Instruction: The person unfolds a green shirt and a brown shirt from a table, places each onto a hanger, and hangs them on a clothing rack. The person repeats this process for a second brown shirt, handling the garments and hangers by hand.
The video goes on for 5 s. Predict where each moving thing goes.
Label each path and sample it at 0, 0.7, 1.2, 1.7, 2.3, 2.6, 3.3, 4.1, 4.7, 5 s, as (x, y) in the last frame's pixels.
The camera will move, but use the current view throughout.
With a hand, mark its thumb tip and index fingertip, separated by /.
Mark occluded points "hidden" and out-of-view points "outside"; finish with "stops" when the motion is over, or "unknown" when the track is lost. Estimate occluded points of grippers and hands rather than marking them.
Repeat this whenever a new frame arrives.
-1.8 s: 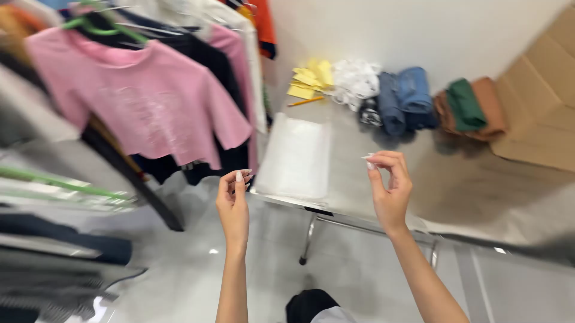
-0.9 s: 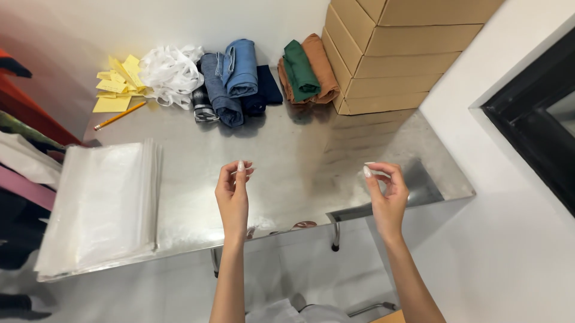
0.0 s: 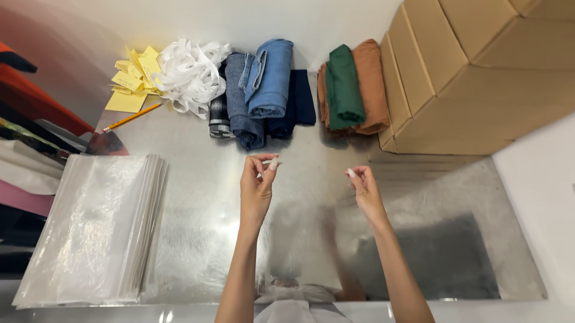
dark green shirt: (344, 87) (344, 87) (341, 83) (309, 142) (280, 210) (280, 282) outside outside outside outside
left hand: (274, 161)/(264, 173) (277, 123)/(274, 136) (270, 126)/(275, 136) (291, 152)/(304, 161) (271, 205)/(276, 194) (281, 283)/(271, 267) outside outside outside outside
right hand: (352, 172)/(352, 171) (350, 119)/(346, 132) (346, 113)/(348, 122) (328, 165)/(326, 164) (290, 234)/(302, 199) (285, 278)/(289, 247) outside/(208, 315) outside outside outside

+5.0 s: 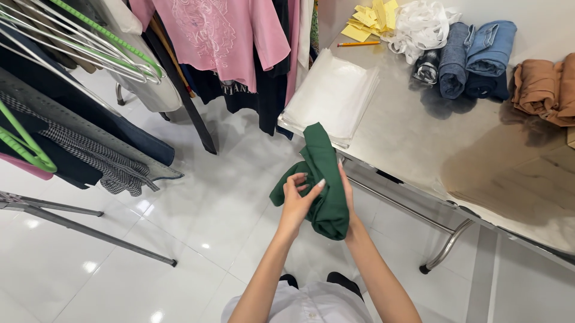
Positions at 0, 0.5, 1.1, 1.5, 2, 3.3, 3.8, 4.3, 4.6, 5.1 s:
dark green shirt: (322, 184) (316, 196) (304, 180) (307, 181) (325, 191) (315, 189) (342, 205) (317, 201) (325, 193) (327, 199)
left hand: (326, 183)/(305, 176) (305, 160)/(293, 164) (304, 167)/(300, 158) (267, 160)/(263, 162) (336, 205)/(326, 174) (268, 164)/(278, 157) (338, 198)/(333, 188) (316, 174)/(305, 159) (325, 161)/(319, 161) (319, 160)/(321, 167)
right hand: (336, 162)/(319, 163) (350, 165)/(337, 156) (329, 171)/(323, 188) (362, 157)/(352, 165) (342, 160)/(333, 166) (359, 160)/(357, 155) (356, 168)/(359, 169) (365, 163)/(369, 161) (345, 163)/(348, 162) (325, 183)/(326, 171)

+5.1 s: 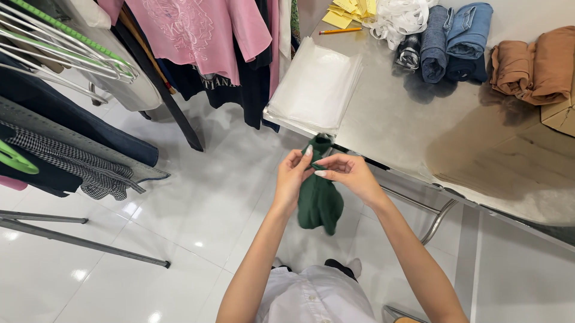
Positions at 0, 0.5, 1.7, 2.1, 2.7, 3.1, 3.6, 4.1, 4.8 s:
dark green shirt: (320, 190) (302, 189) (198, 164) (146, 140) (124, 132) (134, 131) (135, 129) (134, 124) (154, 129)
white wire hanger: hidden hidden hidden hidden outside (4, 0) outside outside (51, 1)
left hand: (309, 151)/(311, 158) (235, 137)/(238, 141) (95, 107)/(94, 112) (105, 82)/(107, 90) (100, 73)/(106, 88) (102, 71)/(108, 85) (99, 71)/(107, 86) (92, 68)/(99, 84) (115, 70)/(119, 85)
right hand: (317, 174)/(317, 162) (364, 157)/(364, 157) (273, 55)/(266, 66) (132, 48)/(124, 36) (100, 57)/(88, 50) (103, 47)/(105, 49) (110, 45)/(113, 50) (122, 17)/(134, 47) (154, 42)/(165, 64)

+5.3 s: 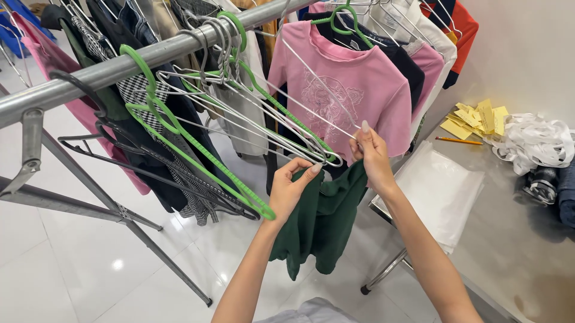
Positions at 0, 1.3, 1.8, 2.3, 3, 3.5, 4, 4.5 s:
dark green shirt: (323, 215) outside outside outside outside outside outside outside
white wire hanger: (298, 79) (457, 308) outside outside outside outside outside outside
left hand: (321, 164)/(317, 172) (451, 285)/(430, 291) (425, 290)/(412, 261) (375, 261)/(368, 268) (370, 257)/(365, 265) (365, 251)/(368, 257) (375, 268)/(371, 270) (406, 298)/(398, 291)
right hand: (364, 122)/(358, 147) (487, 294)/(469, 297) outside/(566, 318) outside outside/(532, 293) outside outside (468, 319)/outside

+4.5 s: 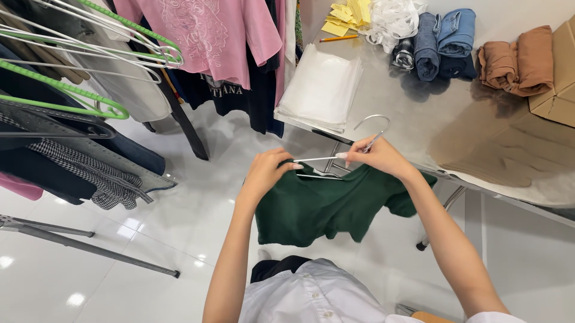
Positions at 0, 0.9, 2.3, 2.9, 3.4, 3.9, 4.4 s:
dark green shirt: (328, 203) (313, 190) (266, 142) (194, 15) (184, 16) (181, 23) (181, 23)
white wire hanger: (340, 166) (316, 153) (250, 100) outside outside stops
left hand: (299, 165)/(295, 165) (280, 146)/(276, 151) (232, 77)/(230, 69) outside outside (199, 14)/(198, 13) (264, 115)/(264, 113)
right hand: (342, 157)/(344, 164) (401, 179)/(391, 169) (294, 99)/(288, 99) outside outside (247, 2)/outside (379, 119)/(381, 110)

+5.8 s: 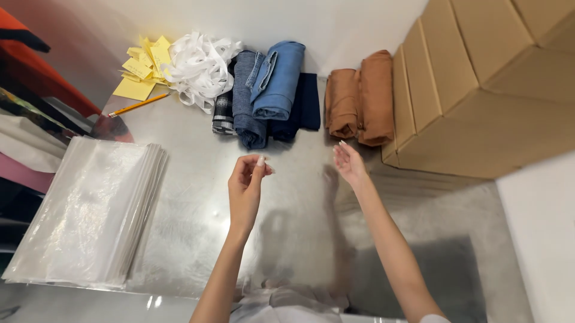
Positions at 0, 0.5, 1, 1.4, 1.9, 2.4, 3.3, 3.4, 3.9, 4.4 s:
brown garment: (342, 103) (343, 104) (330, 146) (309, 204) (279, 224) (247, 247) (257, 247) (258, 247) (285, 262) (291, 259)
left hand: (262, 159)/(266, 161) (266, 157)/(269, 159) (292, 184)/(288, 185) (310, 198)/(295, 206) (265, 220)/(261, 231) (217, 245)/(226, 234) (198, 249)/(182, 236) (238, 248)/(225, 233) (276, 259)/(268, 243) (276, 260)/(268, 244)
right hand: (340, 143)/(340, 143) (335, 126)/(336, 132) (326, 176)/(326, 182) (314, 241)/(315, 245) (294, 269)/(267, 267) (301, 282)/(310, 264) (323, 256)/(331, 229) (325, 261)/(340, 233) (377, 277)/(377, 266) (403, 280)/(423, 270)

